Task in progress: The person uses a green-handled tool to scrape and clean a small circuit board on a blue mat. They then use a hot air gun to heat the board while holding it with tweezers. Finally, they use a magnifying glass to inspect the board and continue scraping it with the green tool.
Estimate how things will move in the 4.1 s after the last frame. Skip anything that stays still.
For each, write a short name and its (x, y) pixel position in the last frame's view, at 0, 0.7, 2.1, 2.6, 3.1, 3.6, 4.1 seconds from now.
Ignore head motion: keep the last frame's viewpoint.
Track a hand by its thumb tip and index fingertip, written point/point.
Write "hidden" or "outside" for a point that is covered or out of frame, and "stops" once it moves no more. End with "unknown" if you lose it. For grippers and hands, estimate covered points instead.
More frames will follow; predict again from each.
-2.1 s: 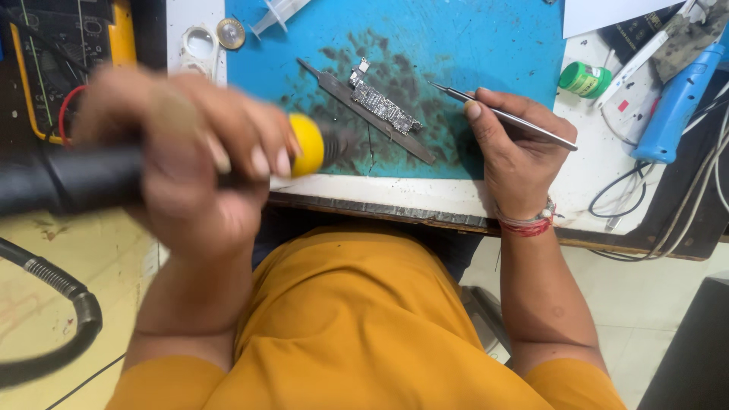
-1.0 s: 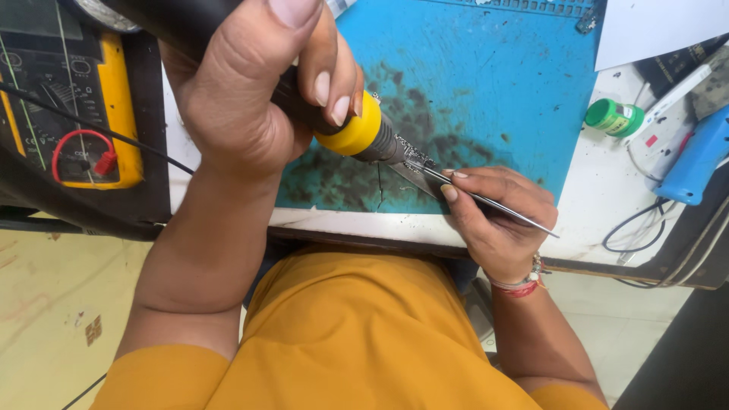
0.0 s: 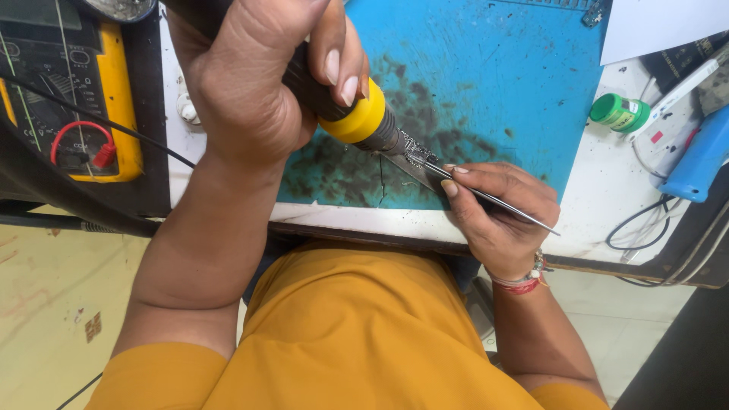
left hand: outside/(316, 38) outside/(308, 57) outside/(314, 53) outside/(317, 48) outside/(319, 41) stops

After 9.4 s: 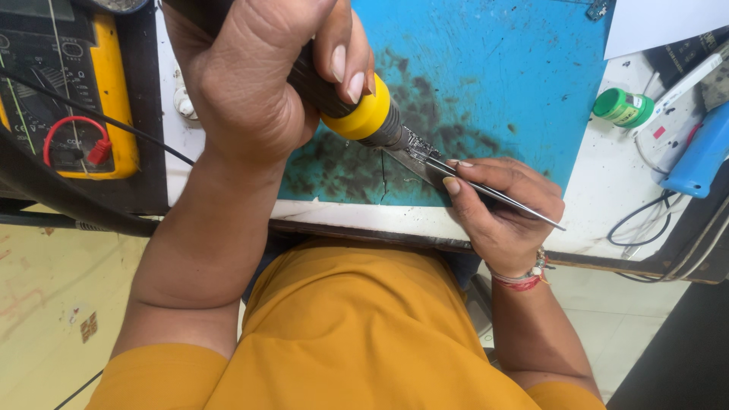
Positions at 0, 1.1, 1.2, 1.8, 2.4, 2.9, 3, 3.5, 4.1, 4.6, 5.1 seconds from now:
black and yellow hot air gun: (304, 74) hidden hidden outside hidden hidden hidden hidden hidden hidden hidden
metal tweezers: (489, 191) (524, 194) (523, 196) (508, 202) (512, 198) (494, 208) (507, 207) (641, 265) (617, 187) (488, 189) (475, 198)
flat metal file: (408, 163) (408, 163) (408, 163) (408, 163) (408, 163) (391, 171) (403, 181) (556, 208) (535, 93) (530, 83) (530, 83)
left hand: outside/(323, 32) outside outside outside (362, 159)/(371, 109) (339, 181)/(334, 138) (347, 190)/(345, 159) (368, 154)/(379, 111) (374, 160)/(366, 135) (388, 152)/(378, 135) (393, 151)/(383, 131)
right hand: (450, 179)/(462, 165) (496, 180)/(504, 167) (495, 182)/(503, 169) (480, 188)/(489, 173) (471, 185)/(492, 166) (459, 205)/(470, 201) (476, 201)/(484, 199) (641, 229)/(632, 241) (579, 173)/(603, 153) (469, 175)/(480, 151) (453, 177)/(465, 169)

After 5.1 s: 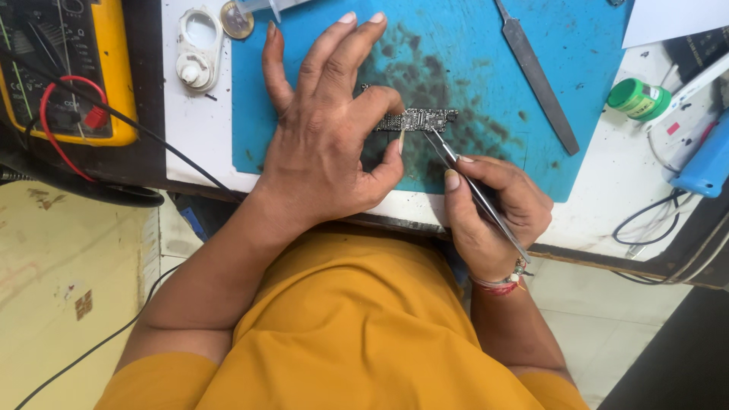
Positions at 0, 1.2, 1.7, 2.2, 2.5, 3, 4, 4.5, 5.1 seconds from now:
metal tweezers: (477, 194) (479, 191) (480, 191) (478, 188) (479, 190) (475, 190) (447, 197) stops
right hand: (455, 172)/(468, 164) (457, 171)/(470, 163) (457, 169)/(468, 161) (455, 168)/(466, 160) (454, 168)/(466, 159) (452, 168)/(463, 160) (433, 173)/(439, 161) stops

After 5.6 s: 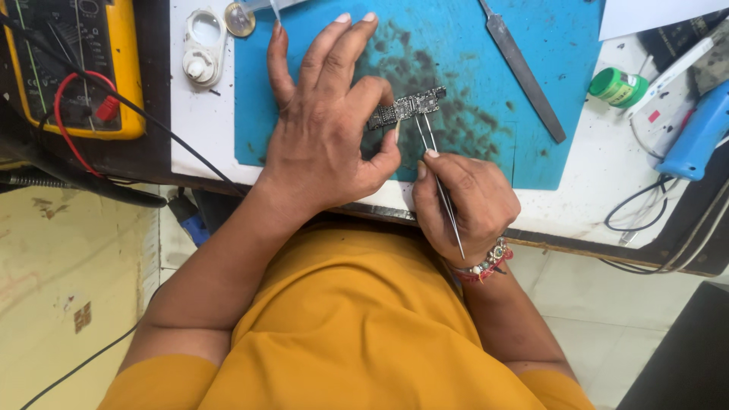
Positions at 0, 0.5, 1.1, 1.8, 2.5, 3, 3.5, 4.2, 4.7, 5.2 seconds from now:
metal tweezers: (441, 186) (443, 183) (439, 182) (440, 182) (442, 181) (451, 181) (496, 155) (489, 154) stops
right hand: (427, 164)/(431, 151) (428, 162)/(431, 149) (427, 163)/(431, 149) (427, 162)/(432, 148) (427, 163)/(431, 150) (436, 160)/(445, 150) (468, 143)/(475, 136) (448, 142)/(460, 136) stops

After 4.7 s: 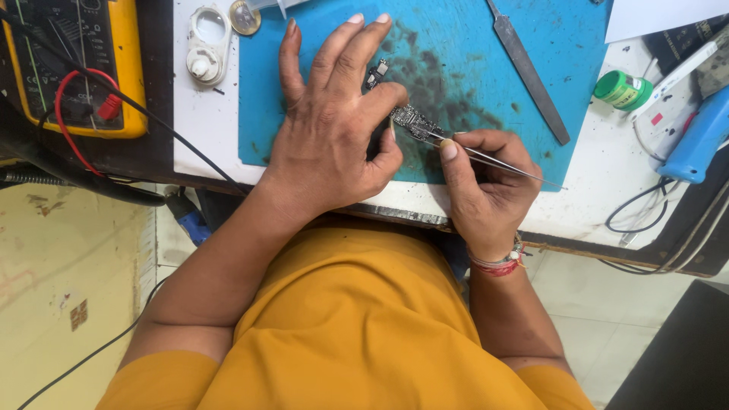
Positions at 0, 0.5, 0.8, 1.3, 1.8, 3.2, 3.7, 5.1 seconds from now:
metal tweezers: (490, 157) (488, 158) (486, 157) (488, 161) (483, 163) (475, 172) stops
left hand: (384, 134)/(389, 109) (384, 133)/(389, 108) (383, 133)/(389, 108) (383, 133)/(389, 109) (381, 135)/(387, 109) (393, 139)/(375, 117) stops

